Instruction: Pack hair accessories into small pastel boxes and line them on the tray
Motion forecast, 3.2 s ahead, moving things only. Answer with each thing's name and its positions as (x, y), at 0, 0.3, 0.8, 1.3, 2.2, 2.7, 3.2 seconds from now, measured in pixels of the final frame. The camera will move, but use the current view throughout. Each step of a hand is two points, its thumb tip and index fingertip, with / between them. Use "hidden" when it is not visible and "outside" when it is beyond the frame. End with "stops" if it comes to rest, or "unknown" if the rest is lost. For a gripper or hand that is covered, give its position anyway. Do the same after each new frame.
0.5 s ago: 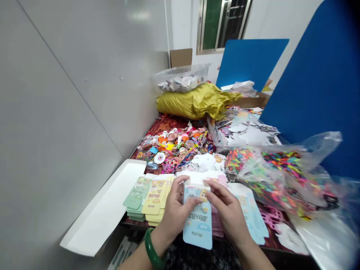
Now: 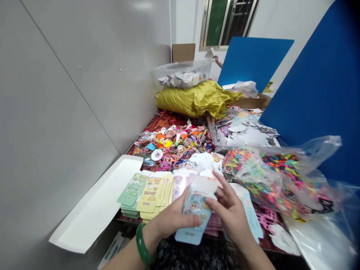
light blue printed box: (196, 211) (192, 217) (192, 215) (190, 210) (198, 203) (191, 190) (186, 180)
left hand: (203, 218)/(200, 187) (206, 227)/(209, 211) (205, 218)/(209, 206) (206, 217)/(206, 212) (192, 208)/(197, 197) unknown
right hand: (206, 198)/(204, 183) (206, 203)/(204, 202) (206, 199)/(200, 195) (204, 203)/(198, 197) (206, 164)/(205, 169) (214, 125)/(216, 126) (228, 122)/(232, 116)

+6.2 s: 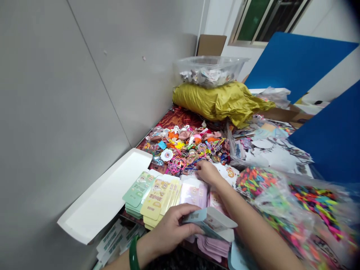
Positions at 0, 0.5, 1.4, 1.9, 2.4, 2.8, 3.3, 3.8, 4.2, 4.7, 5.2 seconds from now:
light blue printed box: (207, 222) (199, 201) (212, 206) (217, 205) (219, 208) (215, 207) (212, 205) (211, 205) (214, 205) (205, 205) (192, 204)
small neon hair ties: hidden hidden hidden hidden hidden hidden hidden (322, 192) (292, 173) (209, 193) hidden
left hand: (205, 231)/(206, 221) (196, 207)/(198, 195) (212, 206)/(208, 193) (216, 211)/(209, 197) (214, 211)/(209, 197) (209, 210)/(207, 197) (206, 208)/(205, 196) (207, 208)/(206, 196) (210, 209)/(210, 199) (203, 207)/(204, 196) (187, 213)/(192, 203)
right hand: (199, 172)/(197, 171) (224, 156)/(223, 160) (225, 194)/(218, 193) (305, 196)/(309, 200) (319, 193)/(321, 199) (325, 193)/(328, 199) (318, 192)/(324, 198) (329, 188)/(322, 186) (300, 177)/(297, 180) (213, 197)/(206, 201) (182, 151)/(181, 153)

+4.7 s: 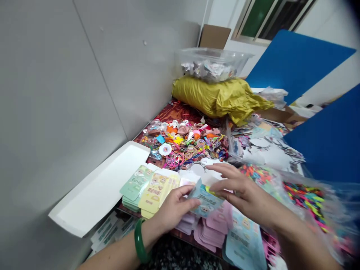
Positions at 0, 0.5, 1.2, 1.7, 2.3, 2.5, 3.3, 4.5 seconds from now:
light blue printed box: (205, 200) (193, 200) (176, 183) (172, 183) (177, 189) (187, 205) (176, 191) (196, 201)
yellow hair clip: (178, 140) (178, 140) (175, 140) (186, 141) (176, 182) (191, 207) (182, 185) hidden
pink and blue hair tie: hidden hidden hidden hidden hidden (183, 159) (190, 148) (202, 196)
left hand: (203, 203)/(204, 191) (188, 209)/(191, 198) (171, 190)/(176, 182) (167, 188)/(172, 179) (175, 194)/(179, 183) (181, 215)/(185, 203) (171, 196)/(176, 186) (200, 209)/(202, 197)
right hand: (214, 193)/(207, 197) (180, 146)/(179, 148) (178, 143)/(175, 139) (184, 137)/(189, 139) (184, 183)/(179, 177) (191, 156)/(188, 156) (191, 144)/(194, 148) (207, 200)/(200, 200)

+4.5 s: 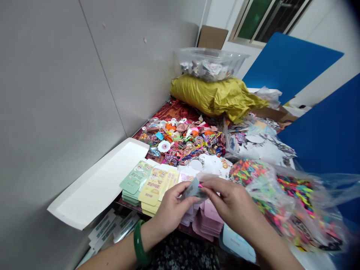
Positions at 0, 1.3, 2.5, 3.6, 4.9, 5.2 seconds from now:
light blue printed box: (196, 191) (199, 192) (203, 189) (201, 194) (123, 139) (123, 136)
left hand: (199, 197)/(201, 187) (199, 197)/(205, 189) (199, 188)/(203, 182) (196, 194)/(201, 192) (121, 144)/(121, 138) (125, 142)/(125, 136)
right hand: (206, 188)/(199, 189) (210, 199)/(202, 196) (208, 193)/(206, 188) (211, 201)/(205, 197) unknown

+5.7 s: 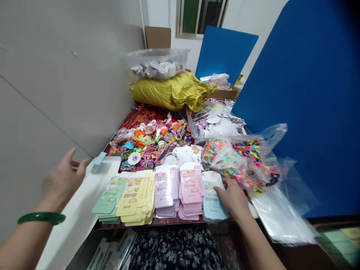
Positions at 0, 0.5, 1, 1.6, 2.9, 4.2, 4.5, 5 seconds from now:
light blue printed box: (98, 161) (112, 165) (106, 166) stops
light blue printed box: (214, 195) (213, 198) hidden (180, 194) (163, 152) (163, 151) (162, 150) (160, 156)
left hand: (88, 161)/(75, 150) (112, 162)/(113, 159) (180, 213)/(205, 191) (190, 182)/(175, 162) (187, 185)/(190, 180) (185, 183)/(187, 179) stops
right hand: (217, 185)/(221, 181) (219, 183)/(224, 185) (202, 176)/(205, 181) (190, 173)/(188, 163) (187, 168)/(182, 168) (190, 170)/(183, 167) (188, 167)/(184, 167) (187, 176)/(180, 166)

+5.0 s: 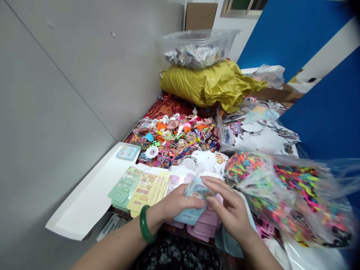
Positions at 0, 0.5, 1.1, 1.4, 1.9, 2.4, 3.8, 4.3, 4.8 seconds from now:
light blue printed box: (195, 200) (195, 206) (190, 182) (188, 180) (186, 177) (197, 187) (208, 204) (201, 199) (190, 181)
rectangular printed card packet: hidden hidden hidden hidden (236, 121) (208, 173) hidden hidden hidden
round brownish accessory card: hidden hidden hidden hidden hidden hidden (196, 155) (195, 153) (203, 164)
left hand: (207, 204)/(207, 199) (206, 189)/(202, 177) (187, 189)/(191, 175) unknown
right hand: (210, 197)/(205, 184) (204, 183)/(201, 182) (231, 136)/(228, 141) (222, 124)/(224, 129) (252, 116)/(250, 120) (222, 165)/(218, 172) (195, 155)/(194, 158) (199, 147)/(200, 150) (213, 161)/(213, 163)

